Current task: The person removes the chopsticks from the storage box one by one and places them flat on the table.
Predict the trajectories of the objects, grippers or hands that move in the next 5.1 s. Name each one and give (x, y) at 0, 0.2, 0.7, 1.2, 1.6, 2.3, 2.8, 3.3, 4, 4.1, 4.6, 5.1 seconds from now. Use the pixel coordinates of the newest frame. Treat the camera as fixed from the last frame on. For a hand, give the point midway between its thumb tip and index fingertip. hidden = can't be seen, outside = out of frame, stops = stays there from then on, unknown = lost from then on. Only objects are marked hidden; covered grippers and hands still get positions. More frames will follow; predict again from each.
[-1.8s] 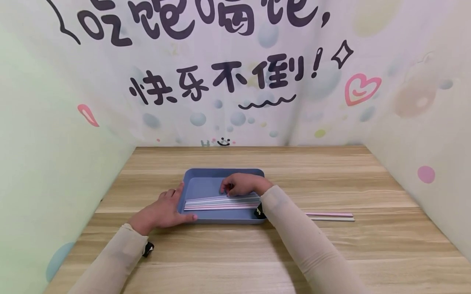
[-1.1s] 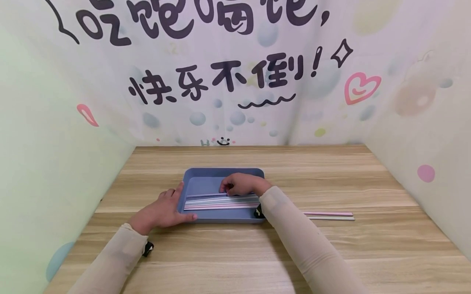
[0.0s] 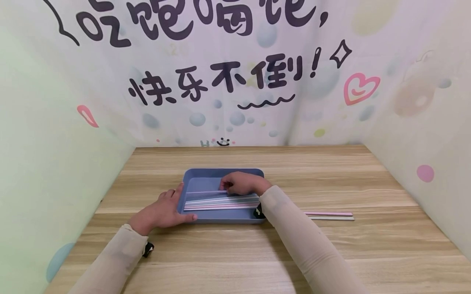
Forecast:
purple chopstick: (223, 192) (223, 190) (223, 184) (225, 181) (232, 180) (255, 183) (272, 188) (286, 191) (303, 197) (305, 199) (311, 205) (310, 208)
right hand: (224, 191) (224, 190) (225, 184) (228, 182) (235, 181) (257, 184) (273, 189) (287, 192) (304, 199) (306, 200) (312, 207) (312, 210)

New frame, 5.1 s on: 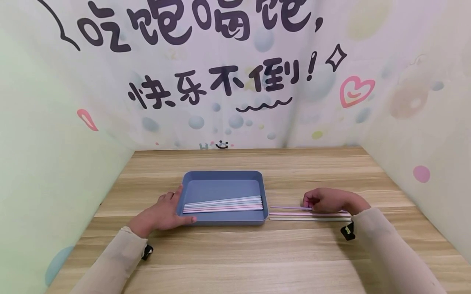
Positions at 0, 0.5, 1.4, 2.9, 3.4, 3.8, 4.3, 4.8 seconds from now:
right hand: (311, 210) (309, 211) (308, 210) (280, 189) (261, 183) (247, 183) (234, 185) (229, 192)

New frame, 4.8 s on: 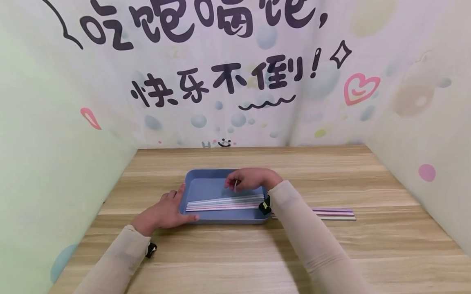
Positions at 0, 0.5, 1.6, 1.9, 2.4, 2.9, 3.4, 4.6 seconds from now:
light blue chopstick: (225, 198) (225, 198) (225, 197) (225, 197) (225, 197) (225, 196) (224, 190) (235, 179)
right hand: (232, 190) (227, 196) (225, 196) (224, 197) (224, 197) (225, 196) (224, 191) (236, 179)

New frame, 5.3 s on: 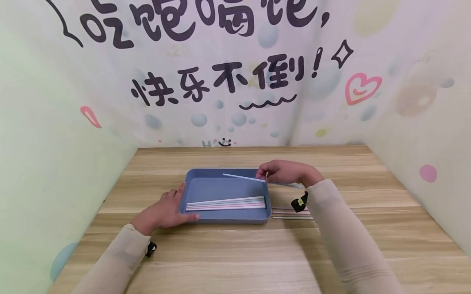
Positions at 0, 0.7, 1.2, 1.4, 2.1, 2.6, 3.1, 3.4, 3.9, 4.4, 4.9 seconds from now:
light blue chopstick: (262, 180) (292, 189) (310, 194) (315, 198) (313, 204) stops
right hand: (262, 181) (290, 189) (309, 195) (314, 199) (313, 205) (311, 205) (310, 205) (310, 206) (310, 206) (308, 199) (277, 189)

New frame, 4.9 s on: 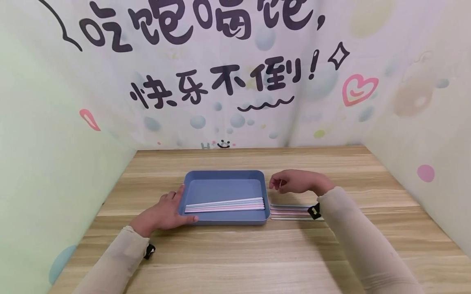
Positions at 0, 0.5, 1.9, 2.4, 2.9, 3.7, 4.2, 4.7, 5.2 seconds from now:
right hand: (275, 190) (250, 185) (227, 199) (226, 202) (226, 202) (226, 200) (225, 198) (225, 198) (223, 193)

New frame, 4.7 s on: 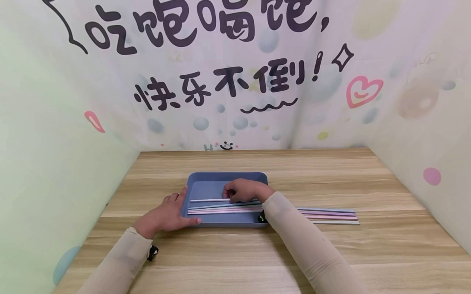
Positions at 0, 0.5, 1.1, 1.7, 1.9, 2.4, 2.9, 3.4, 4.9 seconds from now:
pinkish white chopstick: (227, 199) (227, 195) (228, 189) (239, 185) (245, 186) (263, 193) (286, 196) (305, 199) (311, 205)
right hand: (227, 200) (226, 194) (229, 188) (239, 185) (245, 186) (263, 194) (286, 198) (305, 200) (310, 206)

